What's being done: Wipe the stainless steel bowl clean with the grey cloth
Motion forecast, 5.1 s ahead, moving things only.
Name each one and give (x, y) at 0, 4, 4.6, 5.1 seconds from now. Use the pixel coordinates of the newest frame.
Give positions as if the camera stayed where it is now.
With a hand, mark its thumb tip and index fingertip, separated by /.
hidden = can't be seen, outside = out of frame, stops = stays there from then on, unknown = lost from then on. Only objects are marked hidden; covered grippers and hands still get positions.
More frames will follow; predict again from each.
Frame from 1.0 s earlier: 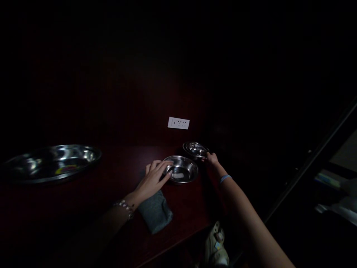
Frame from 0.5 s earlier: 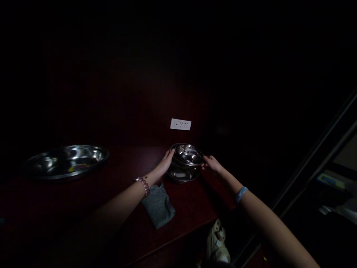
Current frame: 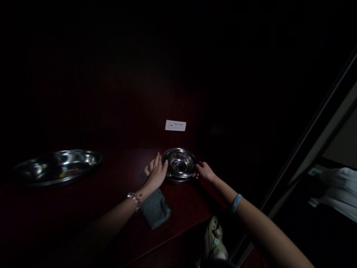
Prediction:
grey cloth: (155, 208) (155, 208) (155, 208) (148, 210)
small stainless steel bowl: (179, 162) hidden (190, 153) (190, 153)
left hand: (165, 162)/(163, 156) (172, 171)/(169, 165) (147, 163)/(150, 158) (69, 175)/(66, 177)

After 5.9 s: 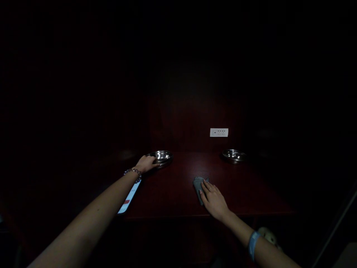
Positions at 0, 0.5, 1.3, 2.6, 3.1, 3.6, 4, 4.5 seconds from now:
large stainless steel bowl with yellow sticker: (160, 156) (159, 156) (192, 177) (198, 181) stops
grey cloth: (200, 189) (201, 189) (219, 184) (223, 182) (222, 180) (221, 177) (211, 167) (204, 175)
left hand: (161, 164)/(158, 164) (163, 157)/(161, 157) (196, 191)/(199, 188) (182, 176)/(180, 171) (187, 178)/(188, 179) unknown
right hand: (201, 192)/(200, 184) (201, 192)/(200, 184) (212, 193)/(218, 182) (224, 188)/(222, 180) unknown

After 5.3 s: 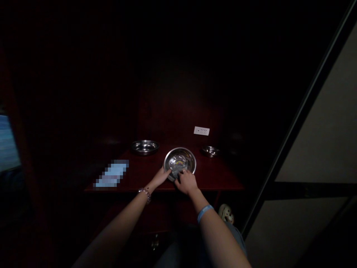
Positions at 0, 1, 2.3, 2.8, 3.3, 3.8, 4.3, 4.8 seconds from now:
grey cloth: (178, 173) (174, 175) (190, 168) (190, 169) (195, 163) (186, 161) (188, 164) (182, 172)
right hand: (175, 180)/(179, 177) (171, 186)/(173, 170) (198, 165)/(202, 163) (193, 167)/(196, 163) (196, 165)/(199, 159) (186, 169)/(179, 160) (189, 168)/(185, 160) (182, 175)/(183, 171)

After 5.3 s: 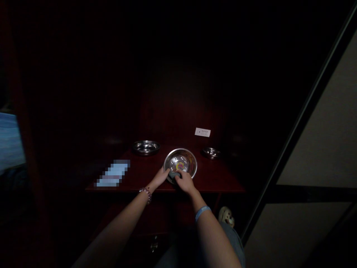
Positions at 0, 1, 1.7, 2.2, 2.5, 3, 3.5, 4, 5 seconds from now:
grey cloth: (175, 175) (184, 164) (185, 161) (173, 170) (173, 171) (182, 171) (185, 163) (172, 174) (172, 170)
right hand: (177, 176)/(173, 172) (184, 174)/(183, 160) (178, 176)/(184, 162) (169, 176)/(171, 165) (168, 178)/(168, 168) (176, 177)/(178, 172) (181, 175)/(184, 168) (166, 181)/(173, 175) (171, 179)/(169, 171)

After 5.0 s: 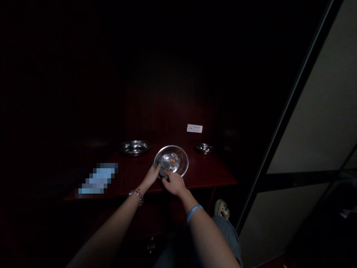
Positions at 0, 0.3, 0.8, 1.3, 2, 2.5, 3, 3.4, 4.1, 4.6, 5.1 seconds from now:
grey cloth: (164, 169) (165, 168) (166, 165) (171, 161) (180, 159) (182, 160) (174, 167) (169, 172) (167, 171) (166, 171) (164, 171)
right hand: (163, 179)/(162, 171) (163, 179)/(162, 170) (165, 178)/(164, 167) (169, 173)/(170, 161) (177, 169)/(178, 158) (177, 169)/(181, 163) unknown

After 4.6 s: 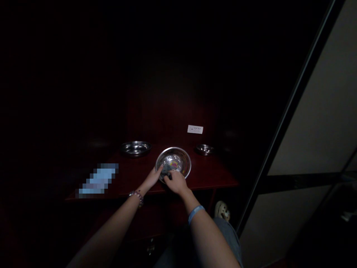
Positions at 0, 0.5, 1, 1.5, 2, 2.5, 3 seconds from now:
large stainless steel bowl with yellow sticker: (173, 165) (171, 164) (161, 157) (162, 158) (163, 159) (165, 159) (170, 163)
grey cloth: (167, 172) (164, 172) (169, 163) (177, 161) (182, 160) (182, 158) (186, 165)
left hand: (163, 165)/(164, 161) (160, 163)/(161, 161) (151, 162)/(152, 159) (151, 161)/(153, 159) (152, 161)/(154, 159) (154, 161)/(156, 160) (162, 161)/(162, 158)
right hand: (166, 176)/(166, 176) (162, 181)/(164, 176) (174, 171)/(170, 165) (184, 167)/(181, 161) (188, 165)/(185, 161) (184, 161)/(185, 162) (182, 165)/(181, 167)

